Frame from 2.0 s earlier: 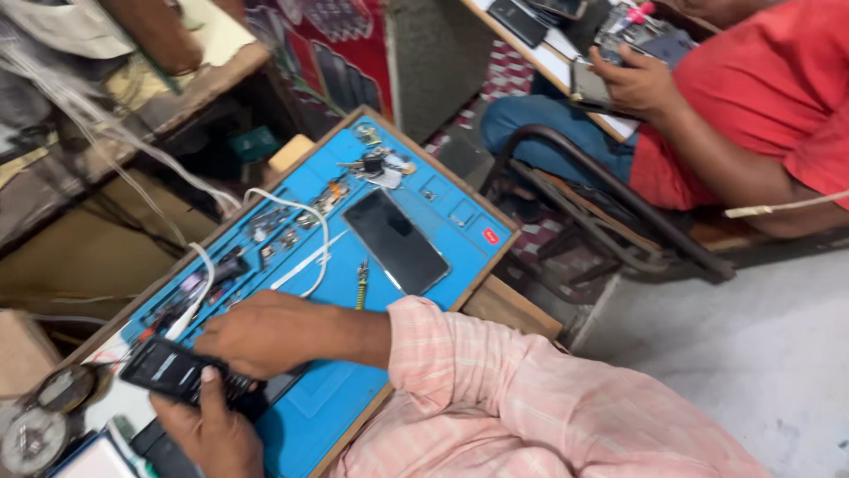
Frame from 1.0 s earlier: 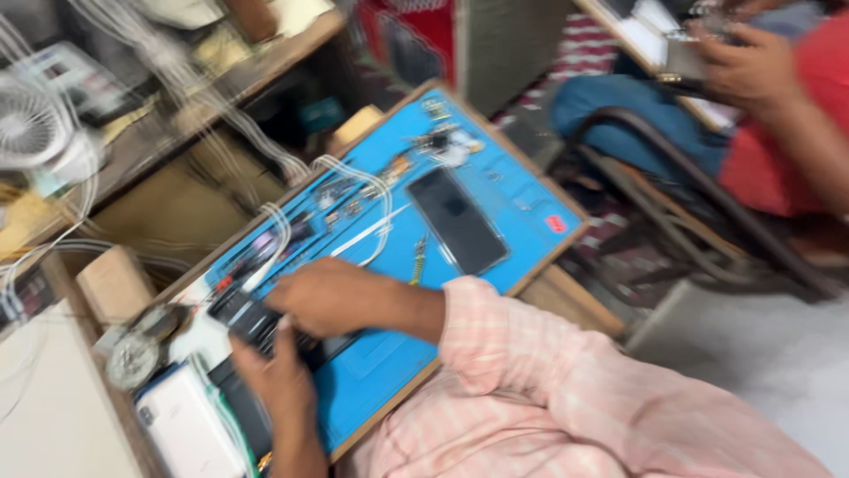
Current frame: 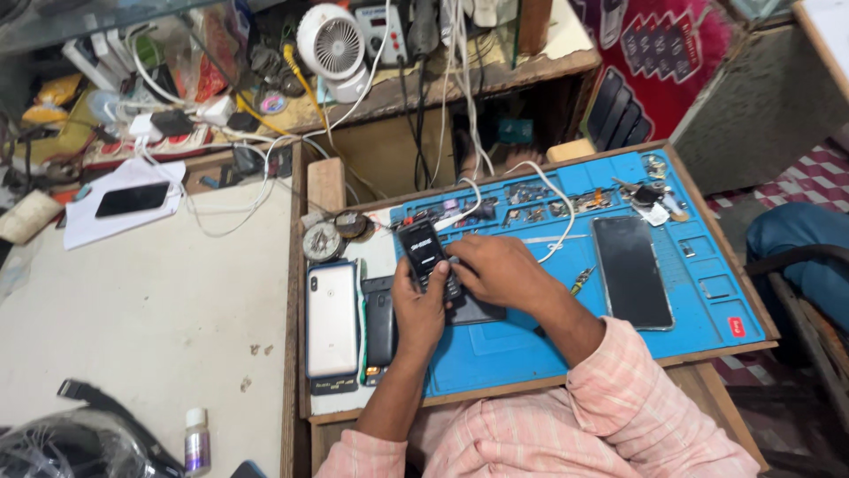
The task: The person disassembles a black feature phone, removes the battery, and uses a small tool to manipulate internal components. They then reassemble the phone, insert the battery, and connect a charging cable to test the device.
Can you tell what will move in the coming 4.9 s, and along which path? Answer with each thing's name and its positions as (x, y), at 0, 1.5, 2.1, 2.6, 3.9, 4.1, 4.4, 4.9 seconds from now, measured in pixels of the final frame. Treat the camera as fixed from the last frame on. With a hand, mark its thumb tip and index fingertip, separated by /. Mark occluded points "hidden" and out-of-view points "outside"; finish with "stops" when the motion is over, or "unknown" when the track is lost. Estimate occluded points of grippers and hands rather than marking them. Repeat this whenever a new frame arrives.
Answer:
left hand: (444, 262)/(436, 259) (453, 263)/(439, 256) (455, 262)/(441, 252) (452, 263)/(439, 255) (453, 275)/(396, 235) stops

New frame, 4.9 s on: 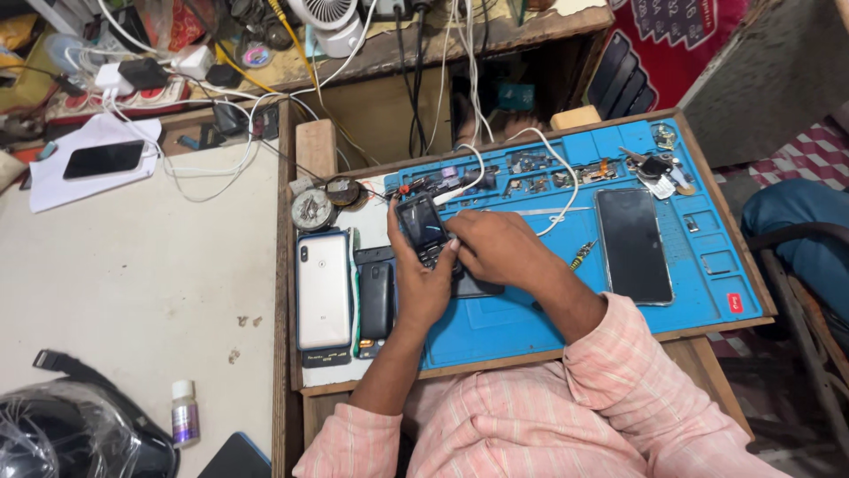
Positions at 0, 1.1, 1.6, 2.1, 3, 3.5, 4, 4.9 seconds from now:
left hand: (453, 242)/(392, 200) (447, 252)/(398, 196) (444, 259)/(398, 202) (430, 259)/(389, 205) (445, 259)/(397, 206) stops

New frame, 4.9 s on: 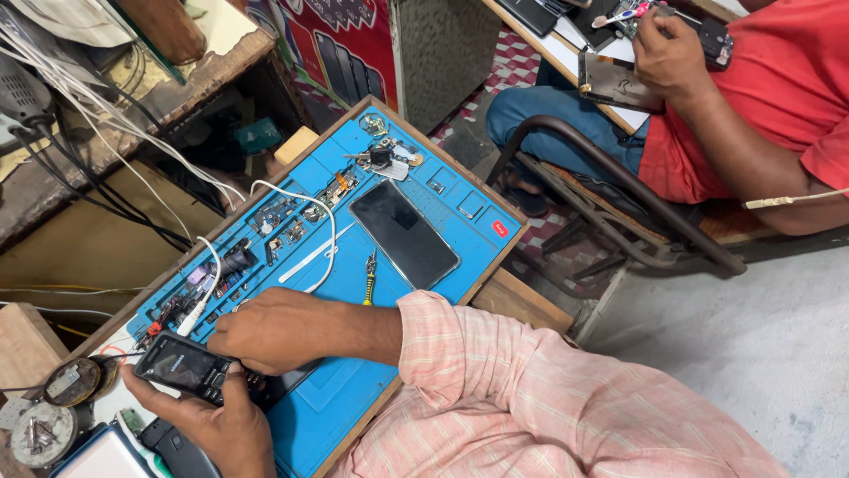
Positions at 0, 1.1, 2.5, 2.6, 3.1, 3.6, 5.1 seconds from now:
black feature phone: (196, 372) (197, 369) (181, 374) (180, 380) (176, 374) (191, 369) (196, 360)
left hand: (235, 371)/(132, 372) (238, 366)/(133, 371) (230, 369)/(118, 379) (223, 374)/(108, 384) (216, 372)/(93, 389) (255, 370)/(92, 395) (245, 366)/(106, 381)
right hand: (242, 364)/(233, 350) (242, 360)/(234, 347) (228, 370)/(219, 355) (221, 366)/(212, 357) (214, 359)/(182, 348) (216, 348)/(195, 338) (218, 380)/(192, 367)

